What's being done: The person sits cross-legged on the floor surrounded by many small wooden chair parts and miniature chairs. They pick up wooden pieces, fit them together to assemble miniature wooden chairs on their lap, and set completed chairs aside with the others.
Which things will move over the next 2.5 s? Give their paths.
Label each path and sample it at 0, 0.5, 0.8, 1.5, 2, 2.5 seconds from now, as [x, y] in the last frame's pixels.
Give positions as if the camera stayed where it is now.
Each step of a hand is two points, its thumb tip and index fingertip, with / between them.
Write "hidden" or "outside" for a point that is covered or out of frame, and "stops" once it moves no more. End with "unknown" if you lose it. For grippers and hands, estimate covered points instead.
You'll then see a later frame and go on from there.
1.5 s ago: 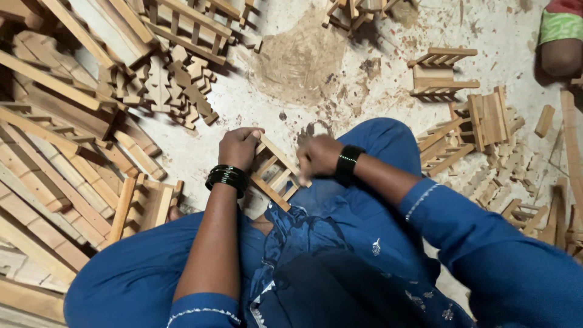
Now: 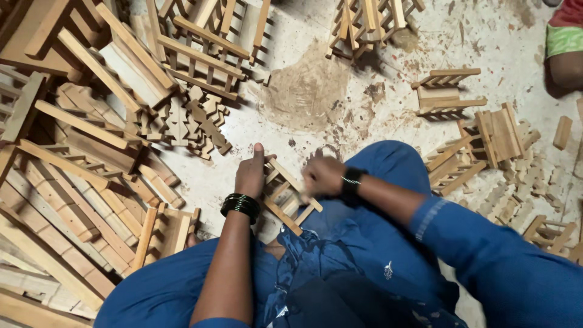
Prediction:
small piece of sandpaper: [305, 194] [287, 179] [283, 175] [278, 184] [273, 196] [272, 167]
left hand: [259, 144]/[274, 158] [253, 143]/[272, 157] [243, 142]/[271, 152] [248, 139]/[274, 151] stops
right hand: [303, 197]/[313, 186] [287, 180]/[300, 173] [283, 179]/[291, 178] [280, 183]/[288, 184] [279, 201]/[288, 198] [280, 168]/[291, 166]

